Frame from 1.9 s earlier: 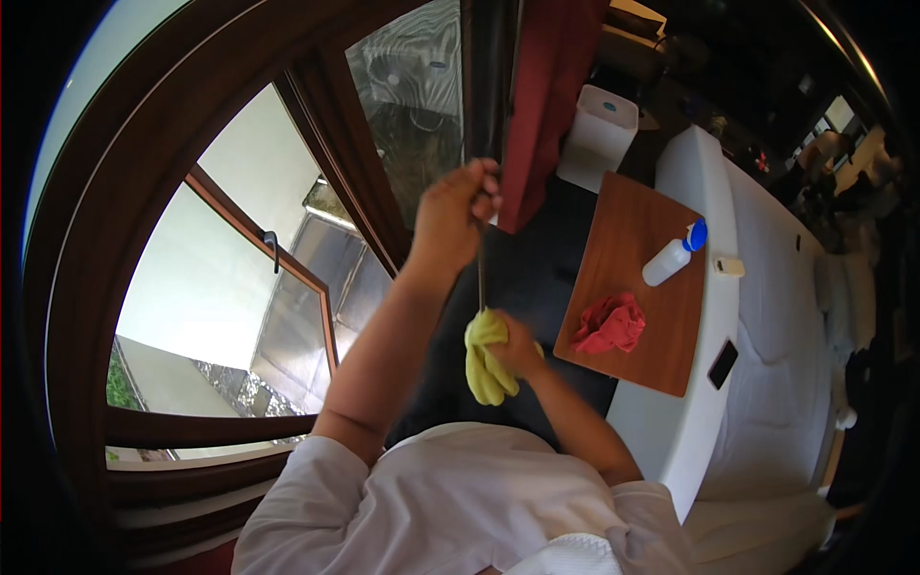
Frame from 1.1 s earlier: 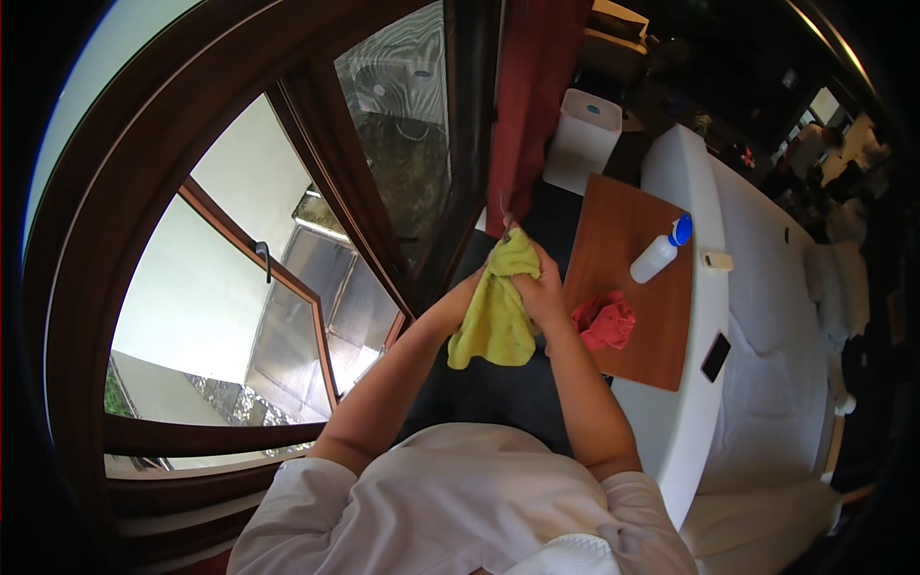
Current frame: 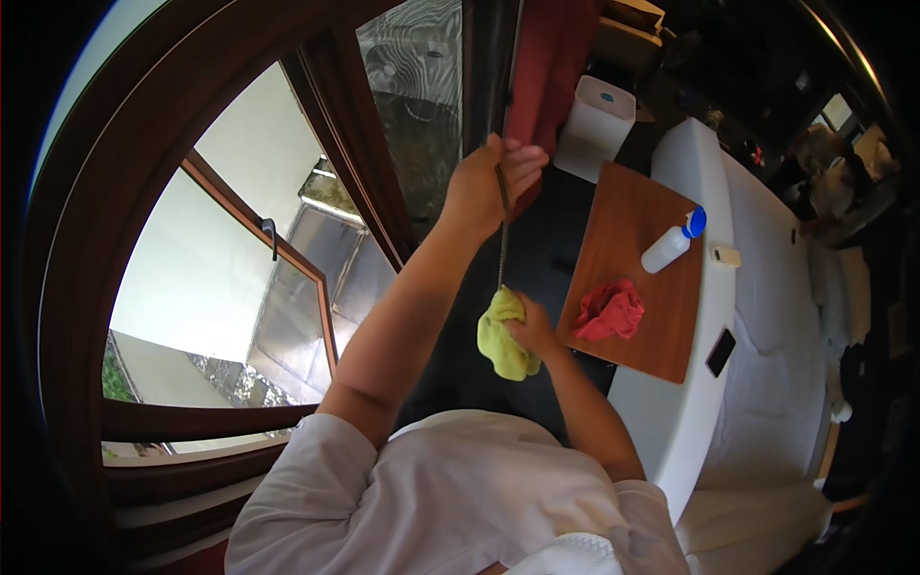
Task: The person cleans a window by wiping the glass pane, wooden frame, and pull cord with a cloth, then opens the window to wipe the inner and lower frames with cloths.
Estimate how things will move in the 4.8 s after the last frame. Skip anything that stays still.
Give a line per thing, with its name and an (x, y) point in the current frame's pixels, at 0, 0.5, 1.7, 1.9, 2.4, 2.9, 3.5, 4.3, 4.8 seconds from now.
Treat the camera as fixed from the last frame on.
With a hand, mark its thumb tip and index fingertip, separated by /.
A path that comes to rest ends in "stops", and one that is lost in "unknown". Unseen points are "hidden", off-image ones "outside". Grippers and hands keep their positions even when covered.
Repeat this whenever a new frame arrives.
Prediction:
yellow-green cloth: (503, 338) (517, 300) (529, 297) (519, 303) (460, 300) (485, 287) (579, 288) (507, 282) (329, 430)
red cloth: (611, 310) (611, 310) (611, 310) (611, 310) (611, 310) (611, 310) (623, 316) (563, 266) (295, 222)
thin dark pull cord: (505, 230) (512, 218) (506, 208) (509, 212) hidden hidden hidden hidden hidden
left hand: (486, 135)/(515, 138) (512, 233)/(532, 253) (527, 233)/(512, 243) (535, 270)/(522, 236) (466, 266)/(450, 243) (483, 272)/(481, 248) (587, 265)/(580, 247) (497, 265)/(482, 246) (311, 436)/(283, 419)
right hand: (506, 316)/(504, 294) (548, 264)/(539, 249) (566, 253)/(541, 246) (547, 245)/(530, 240) (461, 258)/(464, 244) (502, 253)/(509, 245) (610, 306)/(608, 299) (561, 244)/(531, 218) (334, 165)/(318, 144)

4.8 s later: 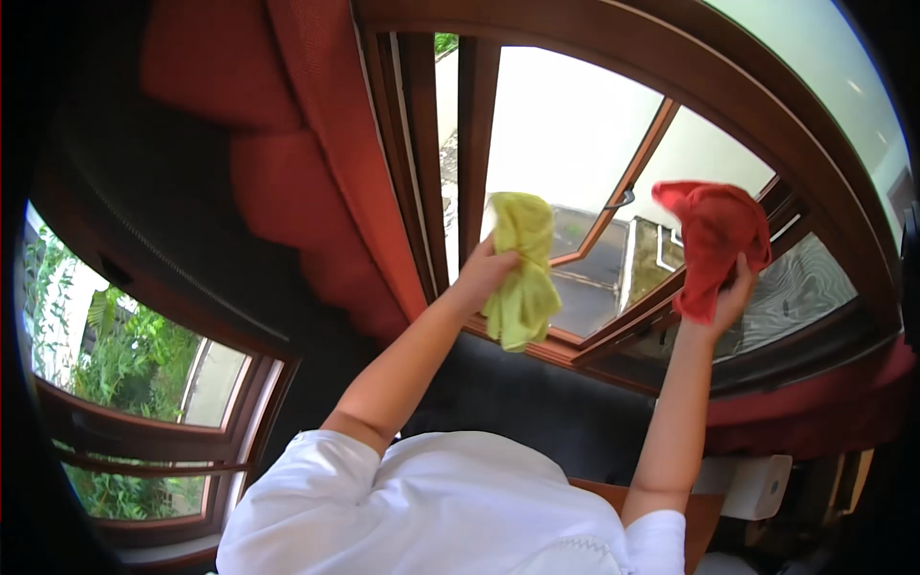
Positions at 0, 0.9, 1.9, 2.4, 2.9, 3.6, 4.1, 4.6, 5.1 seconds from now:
yellow-green cloth: (523, 273) (400, 210) (394, 226) (399, 230) (392, 232) (443, 243) (443, 271) (450, 305) (497, 270)
red cloth: (716, 237) (467, 50) (411, 113) (420, 159) (413, 159) (434, 139) (438, 214) (445, 264) (543, 232)
left hand: (520, 257)/(526, 230) (403, 187)/(406, 142) (399, 198)/(409, 163) (394, 194)/(407, 162) (385, 214)/(395, 187) (437, 238)/(438, 229) (442, 272)/(439, 257) (436, 294)/(439, 285) (493, 245)/(503, 238)
right hand: (740, 256)/(745, 239) (418, 73)/(409, 35) (407, 153)/(408, 119) (421, 195)/(415, 172) (409, 197)/(405, 174) (427, 155)/(424, 148) (430, 222)/(429, 218) (442, 274)/(437, 268) (548, 222)/(566, 214)

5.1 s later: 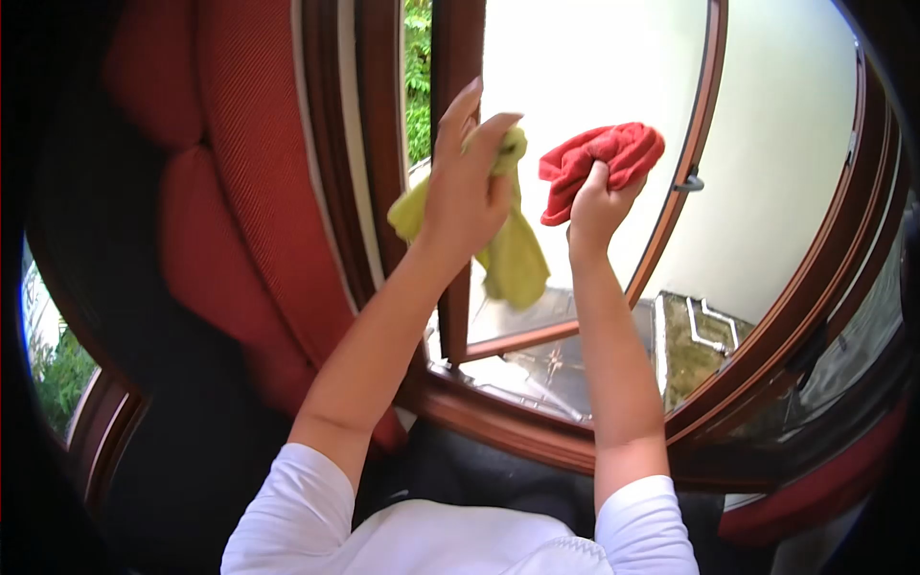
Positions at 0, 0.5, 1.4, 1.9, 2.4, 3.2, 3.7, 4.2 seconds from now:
yellow-green cloth: (506, 230) (539, 33) outside (524, 13) outside outside (598, 15) (643, 111)
red cloth: (599, 162) outside outside outside outside outside (739, 44) (719, 43)
left hand: (493, 166)/(517, 118) outside outside outside outside outside outside (660, 42)/(693, 51)
right hand: (603, 161)/(631, 147) outside outside outside outside outside (740, 20)/(735, 26) (735, 46)/(733, 44)

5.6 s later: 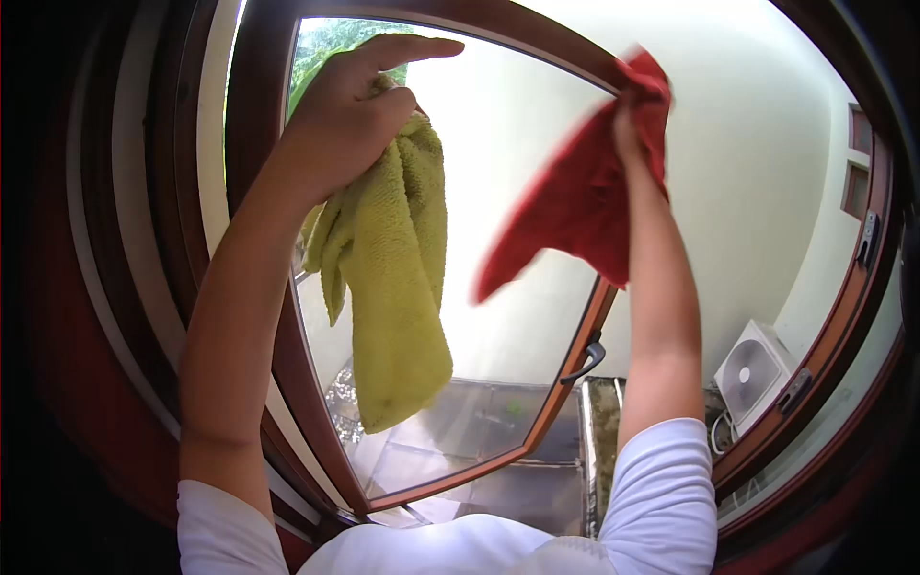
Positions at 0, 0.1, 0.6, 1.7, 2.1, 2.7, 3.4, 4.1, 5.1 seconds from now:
yellow-green cloth: (391, 259) (398, 263) (398, 256) (449, 416) (450, 417) (444, 419) (466, 361) (391, 390) (309, 437)
red cloth: (582, 194) (615, 210) (619, 213) (672, 334) (578, 381) (512, 428) (574, 235) (582, 190) (324, 253)
left hand: (405, 103)/(450, 49) (408, 105)/(451, 52) (409, 100)/(456, 45) (481, 339)/(535, 311) (479, 346)/(535, 321) (476, 342)/(530, 317) (456, 289)/(497, 228) (403, 291)/(447, 219) (279, 354)/(284, 332)
right hand: (629, 81)/(628, 67) (645, 100)/(643, 104) (646, 111)/(645, 101) (660, 324)/(659, 311) (600, 338)/(596, 351) (550, 400)/(541, 400) (585, 155)/(592, 144) (578, 110)/(576, 108) (364, 155)/(348, 126)

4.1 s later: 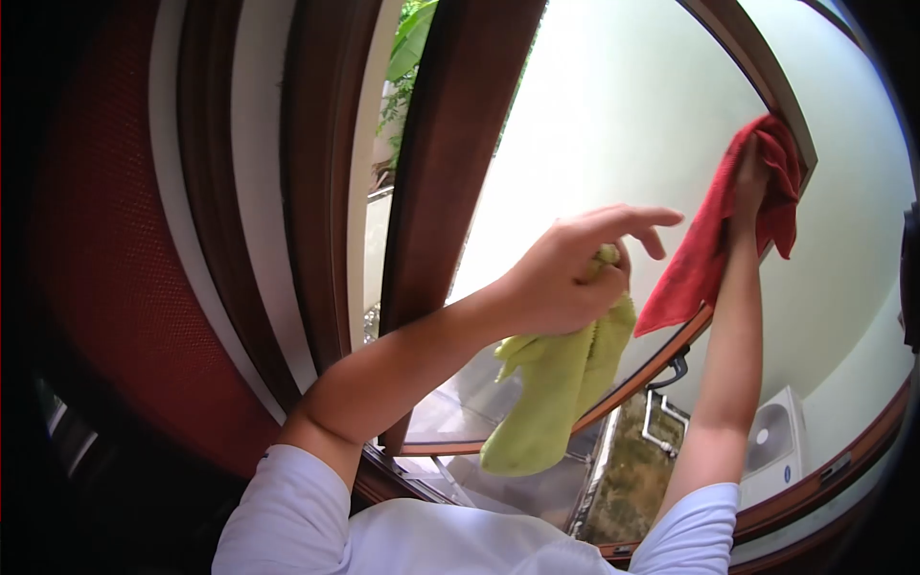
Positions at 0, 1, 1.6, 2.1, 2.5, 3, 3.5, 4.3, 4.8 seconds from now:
yellow-green cloth: (558, 377) (432, 405) (478, 404) (498, 421) (501, 415) (575, 378) (534, 395) (473, 448) (476, 447)
red cloth: (726, 216) (482, 195) (600, 144) (600, 221) (711, 253) (623, 247) (612, 381) (514, 351) (505, 348)
left hand: (599, 274)/(674, 220) (416, 301)/(436, 279) (466, 242)/(493, 102) (474, 282)/(521, 154) (467, 281)/(521, 159) (546, 269)/(577, 177) (494, 349)/(537, 303) (450, 386)/(466, 346) (453, 394)/(450, 350)
right hand: (748, 141)/(740, 135) (565, 107)/(556, 70) (581, 83)/(592, 49) (639, 157)/(650, 133) (724, 207)/(720, 207) (643, 199)/(643, 198) (622, 364)/(617, 364) (479, 349)/(488, 294) (498, 335)/(494, 306)

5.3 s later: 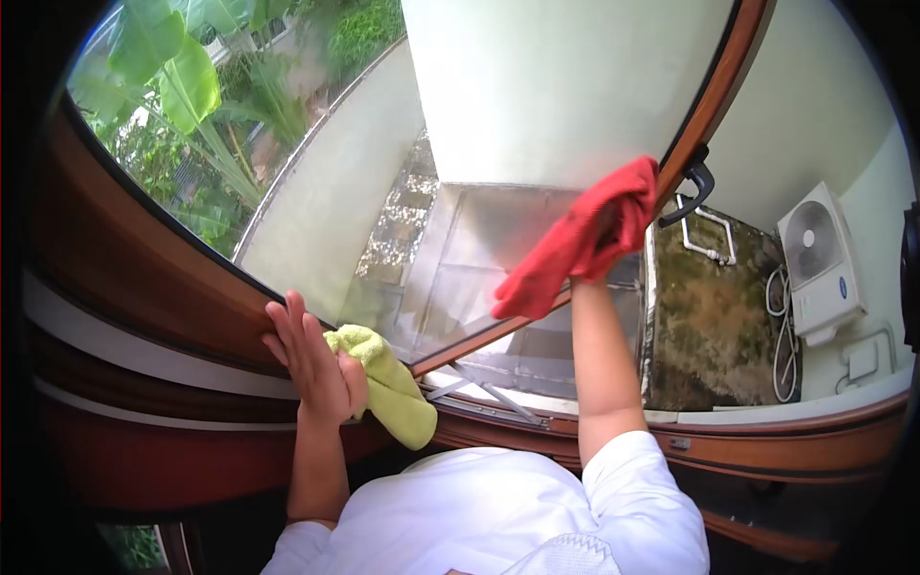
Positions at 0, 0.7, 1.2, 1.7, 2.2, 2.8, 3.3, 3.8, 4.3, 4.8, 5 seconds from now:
yellow-green cloth: (385, 385) (394, 356) (377, 377) (366, 400) (396, 374) (420, 351) (426, 347) (448, 388) (463, 414) (467, 427) (476, 422)
red cloth: (586, 237) (572, 284) (487, 297) (410, 345) (447, 371) (516, 334) (533, 327) (560, 316) (548, 324) (529, 371) (533, 365)
left hand: (338, 353)/(303, 309) (341, 339)/(316, 305) (340, 361)/(324, 318) (334, 374)/(284, 351) (353, 358)/(316, 337) (369, 342)/(334, 320) (369, 337)/(333, 313) (422, 364)/(428, 331) (462, 375)/(493, 350) (496, 368)/(508, 333) (498, 367)/(500, 354)
right hand: (594, 209)/(597, 199) (575, 247)/(568, 247) (469, 267)/(462, 271) (380, 353)/(377, 354) (424, 384)/(424, 377) (507, 336)/(510, 322) (538, 319)/(540, 308) (574, 290)/(576, 288) (560, 288)/(557, 292) (536, 349)/(516, 345) (561, 326)/(545, 312)

